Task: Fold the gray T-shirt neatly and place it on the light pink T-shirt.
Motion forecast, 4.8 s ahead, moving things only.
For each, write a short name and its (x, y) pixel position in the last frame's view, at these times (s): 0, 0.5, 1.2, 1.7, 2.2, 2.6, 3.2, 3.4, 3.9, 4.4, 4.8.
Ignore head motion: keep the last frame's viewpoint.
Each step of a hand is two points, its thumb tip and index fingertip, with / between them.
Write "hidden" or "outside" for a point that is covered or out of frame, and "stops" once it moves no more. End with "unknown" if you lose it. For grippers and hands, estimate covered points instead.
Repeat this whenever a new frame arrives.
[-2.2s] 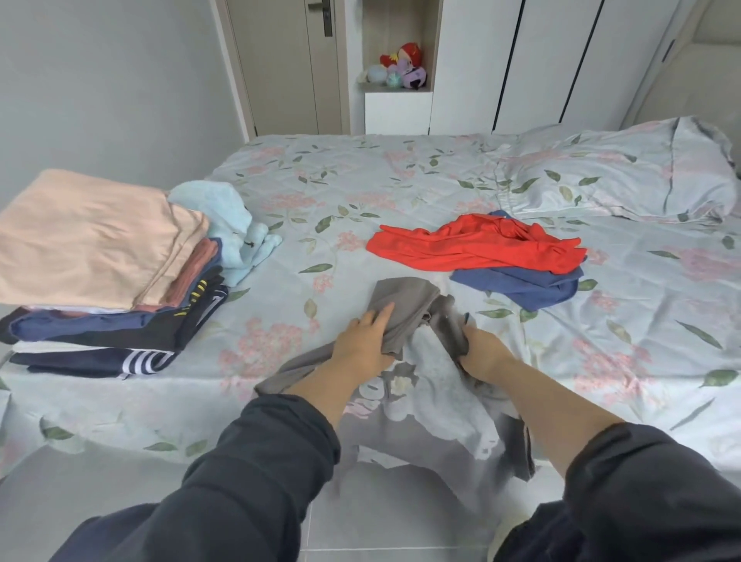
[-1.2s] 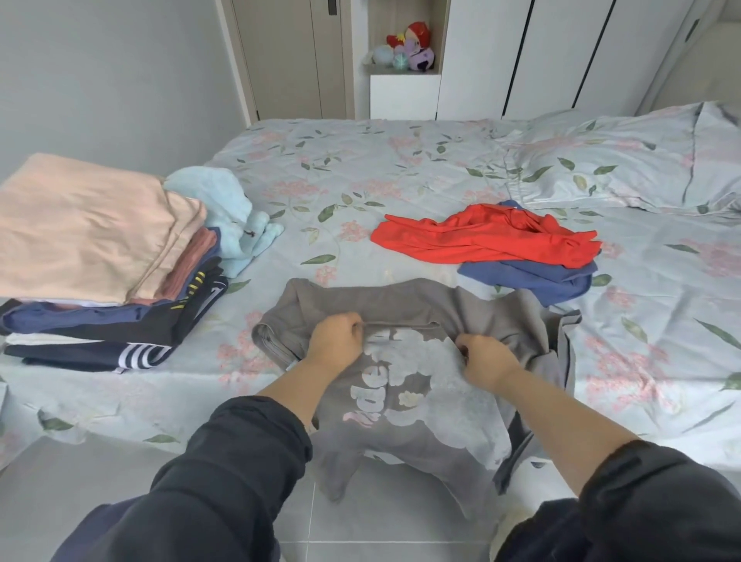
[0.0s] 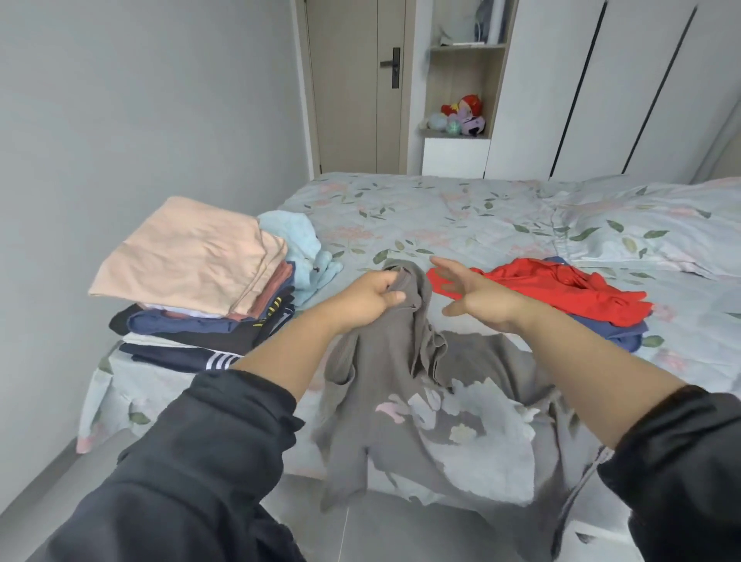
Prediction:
gray printed T-shirt: (446, 411) (462, 379) (583, 207) (611, 48) (487, 313) (489, 375) (472, 386) (472, 369) (469, 383) (451, 376) (447, 377)
left hand: (401, 297)/(414, 297) (461, 218)/(475, 226) (436, 20)/(437, 32) unknown
right hand: (444, 312)/(428, 260) (483, 267)/(453, 234) outside unknown

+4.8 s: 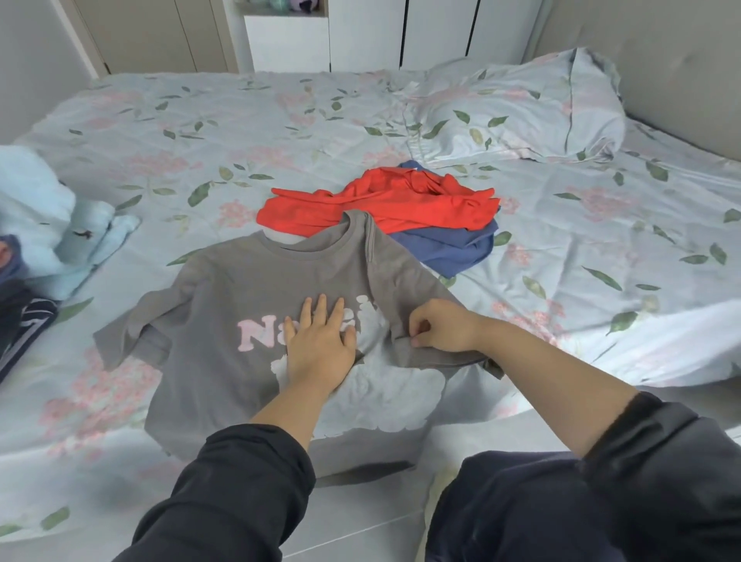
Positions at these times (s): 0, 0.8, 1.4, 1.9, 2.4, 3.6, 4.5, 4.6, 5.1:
gray printed T-shirt: (301, 342) (312, 328) (317, 333) (316, 335) (319, 334) (333, 331) (332, 333) (329, 330) (363, 331)
left hand: (345, 324)/(337, 295) (344, 324)/(337, 296) (346, 324)/(338, 295) (347, 326)/(338, 295) (348, 326)/(339, 294) (365, 332)/(373, 298) (367, 333)/(374, 300) (367, 332)/(373, 300) (226, 315)/(224, 293)
right hand: (410, 341)/(414, 342) (428, 281)/(468, 267) (557, 283)/(548, 282) (524, 266)/(512, 287) (514, 326)/(524, 324) (459, 305)/(455, 285) (461, 272)/(467, 255) (438, 294)/(442, 272) (289, 319)/(299, 290)

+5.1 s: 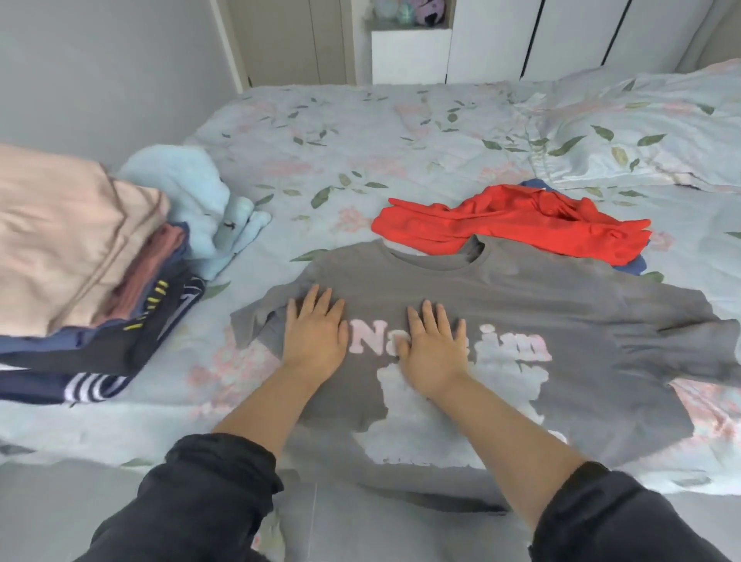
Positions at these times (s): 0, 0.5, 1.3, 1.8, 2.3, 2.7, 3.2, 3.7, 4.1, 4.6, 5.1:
gray printed T-shirt: (475, 359) (451, 363) (449, 369) (453, 371) (462, 373) (470, 379) (464, 375) (437, 380) (427, 382) (454, 369) (470, 383)
left hand: (342, 317)/(341, 295) (266, 338)/(268, 324) (249, 325)/(247, 332) (315, 293)/(327, 268) (343, 398)/(338, 335) (279, 376)/(295, 363) (285, 364)/(297, 347) (290, 363)/(286, 369) (288, 363)/(288, 354) (310, 369)/(317, 328) (333, 370)/(329, 337)
right hand: (400, 332)/(411, 303) (371, 342)/(379, 311) (371, 341)/(379, 313) (388, 317)/(386, 315) (420, 300)/(410, 312) (449, 330)/(462, 308) (382, 322)/(391, 297) (350, 261)/(357, 269) (343, 258)/(351, 242) (362, 353)/(363, 318) (415, 357)/(421, 323)

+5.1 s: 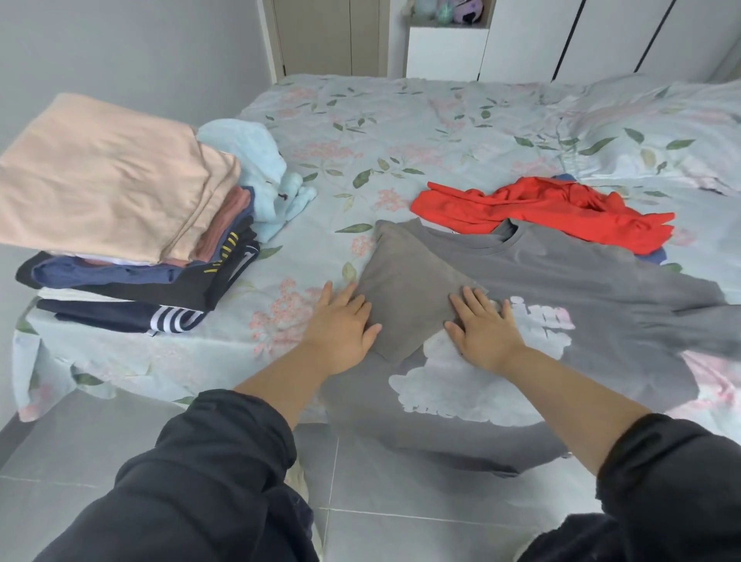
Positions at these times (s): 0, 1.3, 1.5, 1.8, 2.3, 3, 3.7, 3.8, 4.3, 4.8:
gray printed T-shirt: (498, 342) (485, 331) (483, 330) (474, 328) (470, 332) (481, 334) (470, 329) (471, 328) (469, 330) (475, 307)
left hand: (377, 322)/(371, 296) (521, 327)/(527, 297) (470, 310)/(460, 281) (465, 307)/(456, 280) (469, 306)/(461, 285) (488, 284)/(492, 255) (421, 264)/(416, 244) (410, 251)/(405, 228) (396, 234)/(389, 234) (407, 193)/(398, 190)
right hand: (448, 318)/(453, 291) (727, 312)/(737, 320) (692, 279)/(706, 275) (554, 333)/(556, 328) (545, 346)/(549, 318) (556, 334)/(565, 351) (540, 282)/(542, 261) (544, 260)/(545, 239) (539, 248)/(541, 238) (553, 205)/(565, 203)

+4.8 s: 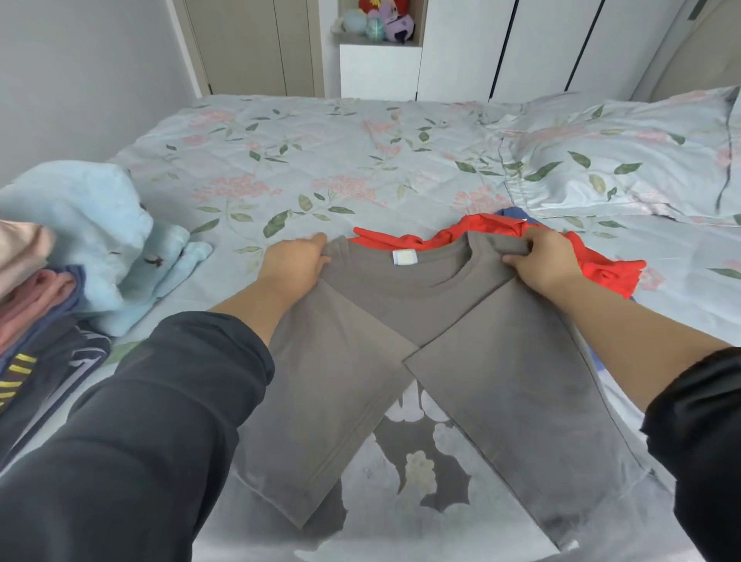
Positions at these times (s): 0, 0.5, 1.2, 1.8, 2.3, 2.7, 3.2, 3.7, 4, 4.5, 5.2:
gray printed T-shirt: (423, 400) (425, 405) (427, 508) (428, 478) (431, 490) (424, 470) (424, 483) (426, 479) (426, 482) (455, 547) (516, 449)
left hand: (324, 251)/(313, 247) (331, 274)/(301, 263) (279, 485)/(279, 475) (267, 358)/(241, 359) (281, 352)/(268, 305) (353, 398)/(344, 355) (333, 395)/(322, 355) (307, 383)/(325, 328) (307, 387)/(297, 367) (264, 381)/(257, 364) outside
right hand: (507, 257)/(521, 257) (515, 253)/(544, 256) (638, 487)/(627, 471) (575, 354)/(586, 355) (583, 358)/(594, 336) (506, 378)/(515, 348) (534, 407)/(537, 368) (525, 389)/(494, 328) (511, 381)/(505, 354) (686, 378)/(639, 359) unknown

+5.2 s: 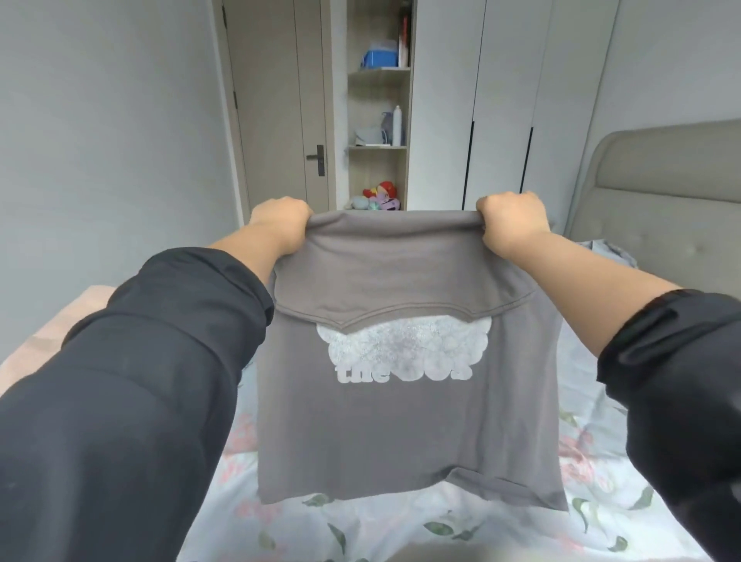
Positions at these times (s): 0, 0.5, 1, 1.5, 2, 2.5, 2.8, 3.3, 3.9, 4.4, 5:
gray printed T-shirt: (405, 353) (397, 391) (396, 368) (403, 410) (398, 426) (399, 427) (396, 425) (389, 432) (385, 434) (387, 431) (406, 429)
left hand: (287, 230)/(298, 235) (307, 301)/(315, 302) (317, 272)/(324, 274) (291, 365)/(302, 355) (282, 450)/(295, 436) (327, 437)/(310, 445) (403, 429)/(399, 408) (407, 438)/(404, 411) (406, 439)/(400, 410) (401, 439)/(398, 410) (319, 445)/(318, 421)
right hand: (500, 222)/(488, 222) (465, 299)/(456, 296) (467, 278)/(461, 272) (479, 349)/(479, 343) (507, 456)/(495, 452) (504, 480)/(497, 474) (488, 434)/(496, 456) (510, 428)/(508, 431) (483, 388)/(498, 375) (456, 425)/(463, 402) (363, 440)/(370, 419)

